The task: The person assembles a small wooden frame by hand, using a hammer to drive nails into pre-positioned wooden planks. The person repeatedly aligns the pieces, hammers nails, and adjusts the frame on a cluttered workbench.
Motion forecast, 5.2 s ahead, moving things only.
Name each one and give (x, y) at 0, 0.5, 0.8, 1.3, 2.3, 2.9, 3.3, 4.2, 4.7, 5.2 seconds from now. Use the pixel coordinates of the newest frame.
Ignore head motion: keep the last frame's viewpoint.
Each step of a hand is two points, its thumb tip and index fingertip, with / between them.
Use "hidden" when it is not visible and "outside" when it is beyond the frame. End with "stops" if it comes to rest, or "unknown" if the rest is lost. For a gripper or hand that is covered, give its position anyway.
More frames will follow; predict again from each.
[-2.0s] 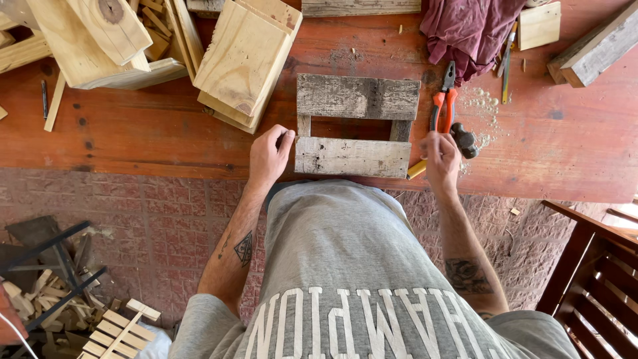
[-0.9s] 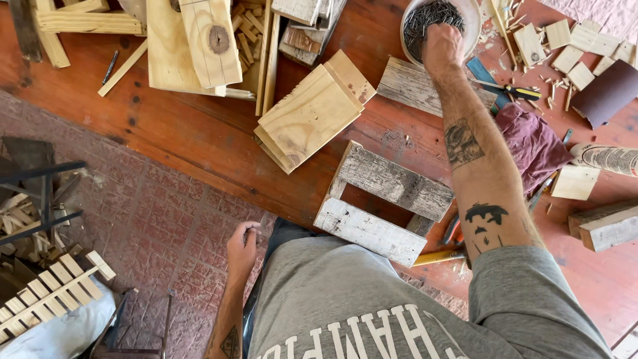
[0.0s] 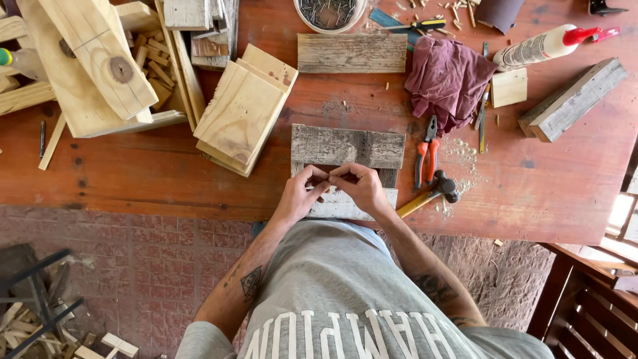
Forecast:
ball-peen hammer with yellow handle: (431, 195) (431, 195) (431, 195) (431, 195) (437, 198) (467, 197) (344, 163) (314, 150) (316, 150) (329, 147)
small steel nail: (328, 178) (295, 138) (297, 136) (299, 137) (303, 139) (304, 138) (301, 139) (299, 140) (300, 138) hidden
left hand: (329, 186)/(330, 177) (293, 141)/(293, 139) (296, 139)/(297, 138) (298, 140)/(299, 138) (300, 141)/(303, 141) (302, 141)/(303, 140) (300, 141)/(299, 141) (299, 142)/(297, 142) (299, 140)/(298, 139) (313, 145)/(302, 111)
right hand: (332, 179)/(332, 173) (317, 166)/(321, 123) (328, 168)/(321, 123) (328, 168)/(321, 123) (429, 199)/(434, 205) (455, 201)/(455, 211) (343, 173)/(349, 180) (317, 160)/(331, 162) (317, 159)/(331, 161) (331, 159)/(345, 163)

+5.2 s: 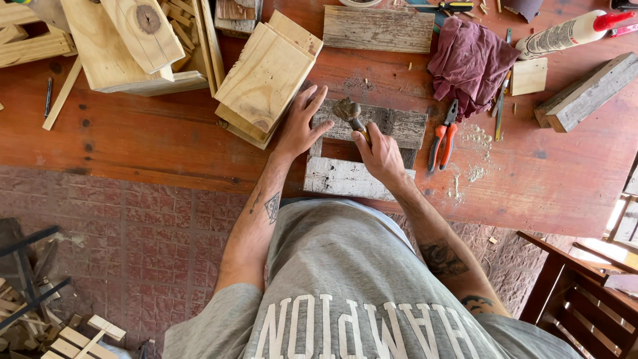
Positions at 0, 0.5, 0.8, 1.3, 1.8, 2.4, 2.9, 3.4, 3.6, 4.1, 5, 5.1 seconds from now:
ball-peen hammer with yellow handle: (354, 121) (343, 117) (338, 123) (331, 120) (341, 110) (370, 103) (362, 105) (359, 105) (360, 105) (355, 105) stops
left hand: (336, 119)/(326, 84) (342, 134)/(332, 95) (340, 138)/(332, 97) (339, 137)/(330, 98) (340, 137)/(330, 99) (323, 118)/(324, 114) (321, 117)/(325, 111) (322, 115)/(323, 114) (327, 118)/(327, 102) (340, 146)/(334, 97) (336, 145)/(332, 97) (336, 144)/(332, 90)
right hand: (353, 135)/(365, 140) (347, 132)/(360, 137) (344, 139)/(355, 139) (334, 138)/(350, 136) (346, 125)/(356, 128) (356, 127)/(373, 126) (353, 130)/(371, 127) (353, 130)/(370, 125) (353, 130)/(370, 124) (351, 126)/(367, 129) stops

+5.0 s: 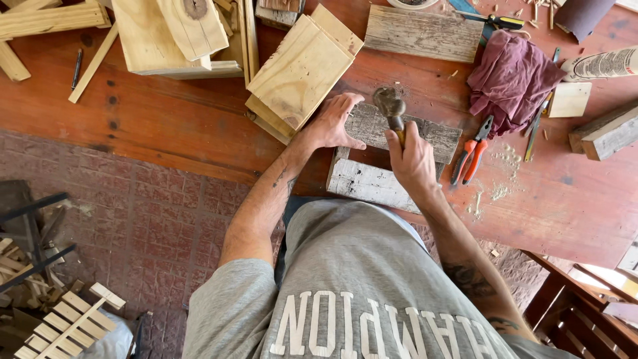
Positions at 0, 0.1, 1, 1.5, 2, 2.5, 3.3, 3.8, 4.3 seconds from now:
ball-peen hammer with yellow handle: (394, 117) (396, 115) (395, 110) (395, 112) (383, 130) (391, 141) (385, 141) (375, 124) (390, 127)
right hand: (388, 134)/(397, 141) (387, 131)/(400, 138) (380, 132)/(400, 131) (383, 128)/(401, 132) (378, 145)/(389, 150) (390, 152)/(393, 148) (375, 153)/(386, 144) (378, 135)/(384, 142) (390, 140)/(392, 146)

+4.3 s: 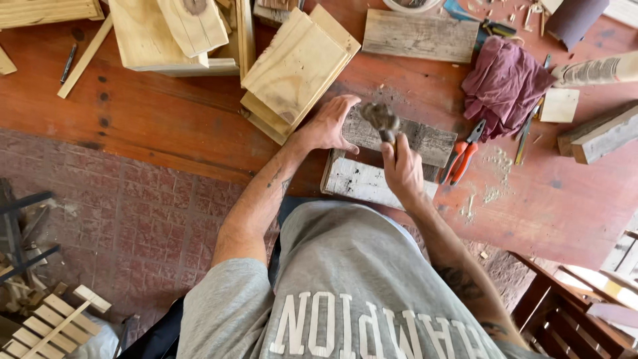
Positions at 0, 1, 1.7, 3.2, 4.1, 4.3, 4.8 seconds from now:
ball-peen hammer with yellow handle: (387, 130) (372, 127) (371, 132) (501, 194) stops
left hand: (359, 157)/(361, 101) (356, 157)/(360, 99) (358, 154)/(358, 102) (421, 168)/(437, 129) (420, 163)/(447, 132) (419, 164)/(446, 135) (418, 161)/(451, 130)
right hand: (387, 143)/(387, 149) (374, 141)/(380, 150) (369, 145)/(381, 151) (421, 190)/(426, 205) (419, 173)/(430, 169) (422, 179)/(433, 174) (423, 174)/(438, 162)

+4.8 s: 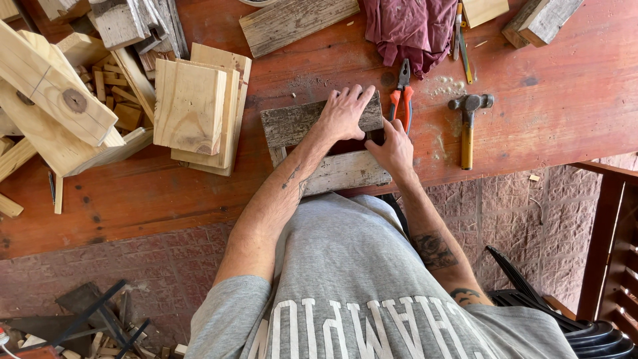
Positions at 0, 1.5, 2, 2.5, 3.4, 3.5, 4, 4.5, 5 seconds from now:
left hand: (357, 133)/(371, 90) (278, 150)/(264, 103) (277, 151)/(261, 103) (267, 125)/(255, 115) (239, 184)/(240, 179) (236, 178)/(237, 174) (275, 128)/(279, 128) (373, 134)/(375, 130) (376, 122)/(375, 119)
right hand: (366, 144)/(377, 124) (368, 138)/(381, 91) (364, 140)/(375, 104) (367, 96)/(377, 71) outside outside (368, 79)/(368, 72) (378, 129)/(386, 124) (406, 125)/(407, 124)

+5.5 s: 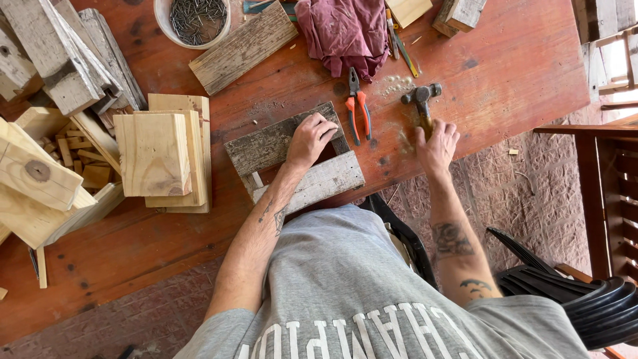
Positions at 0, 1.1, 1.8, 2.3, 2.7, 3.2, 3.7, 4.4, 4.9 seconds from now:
ball-peen hammer with yellow handle: (424, 111) (359, 139) (356, 137) (370, 133) (361, 137) (353, 134) (364, 136) (369, 133) (358, 142)
left hand: (335, 130)/(334, 129) (334, 128)/(333, 128) (332, 127)/(332, 128) (343, 143)/(321, 93) (343, 149)/(319, 100) stops
right hand: (419, 128)/(435, 121) (360, 152)/(372, 156) (357, 152)/(368, 157) (373, 146)/(380, 157) (363, 152)/(373, 158) (354, 147)/(365, 152) (367, 147)/(369, 152) (373, 144)/(371, 142) (359, 155)/(370, 154)

